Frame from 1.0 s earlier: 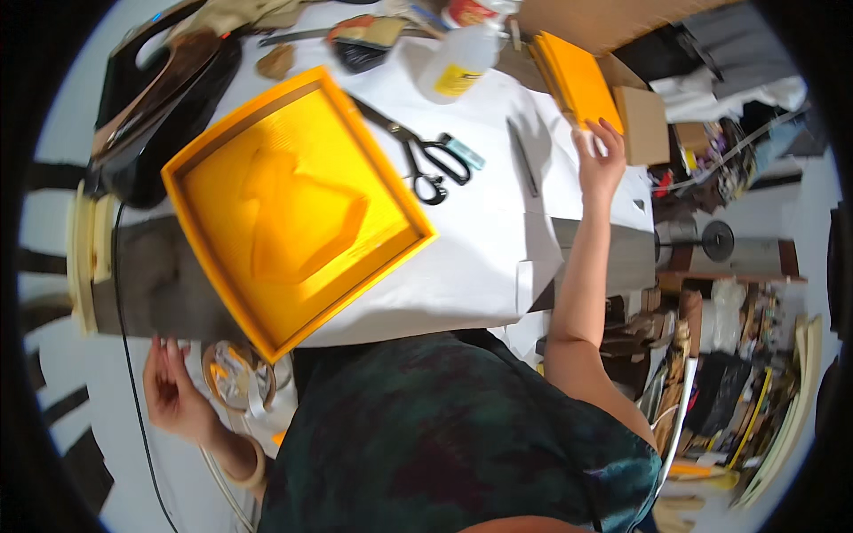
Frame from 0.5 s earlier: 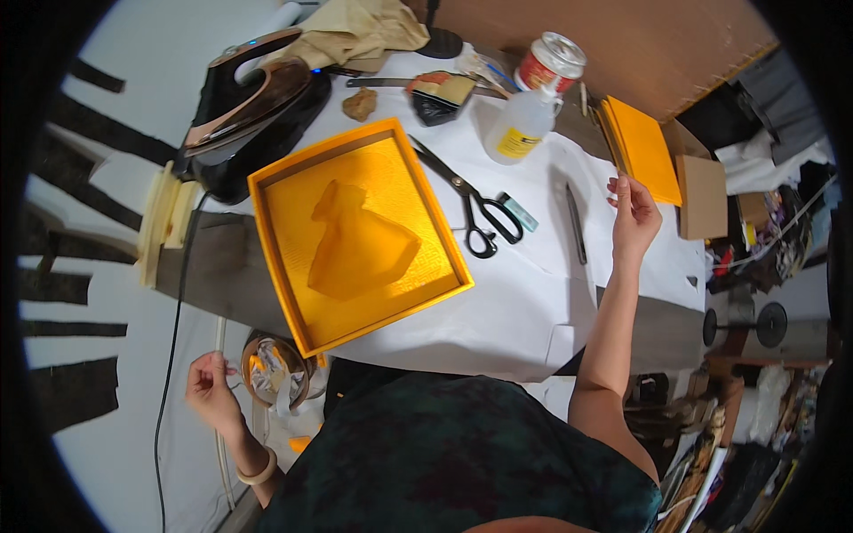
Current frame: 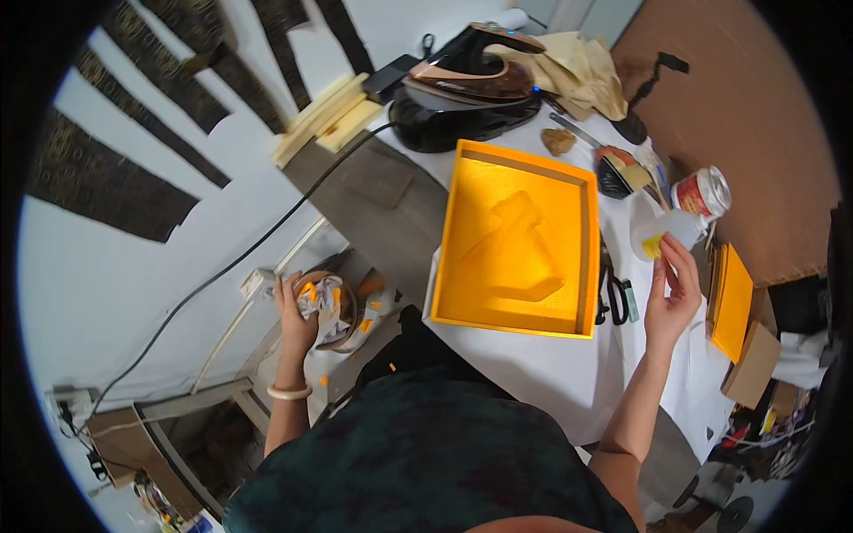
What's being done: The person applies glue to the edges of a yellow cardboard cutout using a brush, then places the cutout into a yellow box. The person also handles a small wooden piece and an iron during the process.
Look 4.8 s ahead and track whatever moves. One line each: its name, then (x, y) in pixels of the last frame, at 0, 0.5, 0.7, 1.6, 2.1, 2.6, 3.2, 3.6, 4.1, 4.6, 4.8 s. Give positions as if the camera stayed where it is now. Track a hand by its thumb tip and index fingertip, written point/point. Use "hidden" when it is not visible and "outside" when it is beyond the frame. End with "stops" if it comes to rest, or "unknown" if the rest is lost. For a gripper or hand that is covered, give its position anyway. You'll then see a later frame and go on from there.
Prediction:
yellow fabric-lined box: (517, 243) (517, 243) (517, 243) (517, 243) (517, 243) (517, 243) (517, 243) (517, 243) (520, 254) (520, 261) (515, 248)
small pale yellow block: (335, 113) (335, 113) (333, 104) (561, 309) (548, 308) (543, 318) (556, 308) (541, 322) (658, 263) (631, 360) (631, 360)
left hand: (311, 304)/(298, 277) (315, 146)/(311, 139) (322, 124)/(321, 124) (491, 309)/(505, 292) (495, 310)/(505, 297) (491, 313)/(498, 300) (494, 311)/(501, 298) (492, 311)/(501, 298) (501, 312)/(505, 297) (439, 247)/(431, 197) (435, 272)/(436, 207)
right hand: (663, 258)/(664, 242) (635, 268)/(636, 262) (613, 271)/(613, 261) (573, 310)/(566, 303) (563, 308)/(563, 303) (566, 309)/(565, 305) (567, 307)/(561, 302) (561, 306)/(556, 303) (662, 251)/(671, 229) (652, 313)/(648, 304) (601, 278)/(608, 253)

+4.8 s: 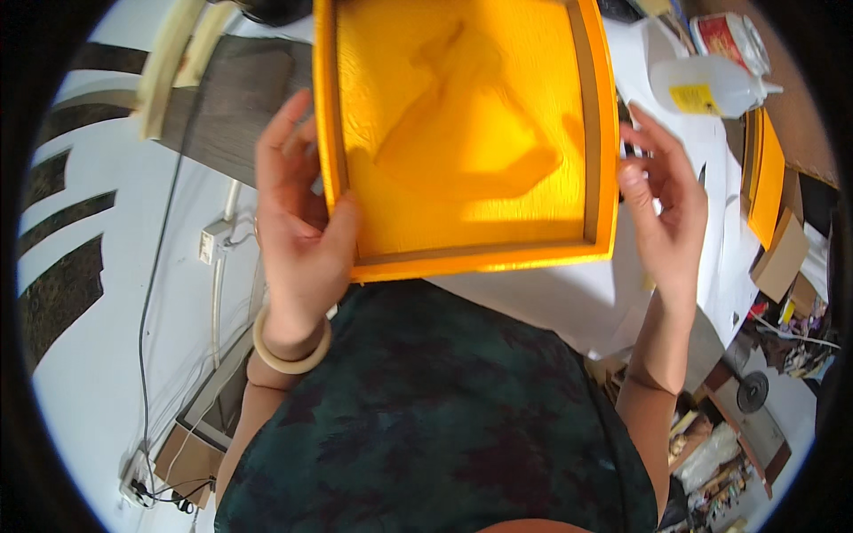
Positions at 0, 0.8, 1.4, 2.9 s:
yellow fabric-lined box: (464, 127) (446, 132) (421, 172) (437, 270)
black and copper iron: hidden outside outside (426, 162)
left hand: (344, 198)/(307, 100) (309, 92)/(312, 56) (288, 141)/(292, 113) (224, 159)/(231, 126)

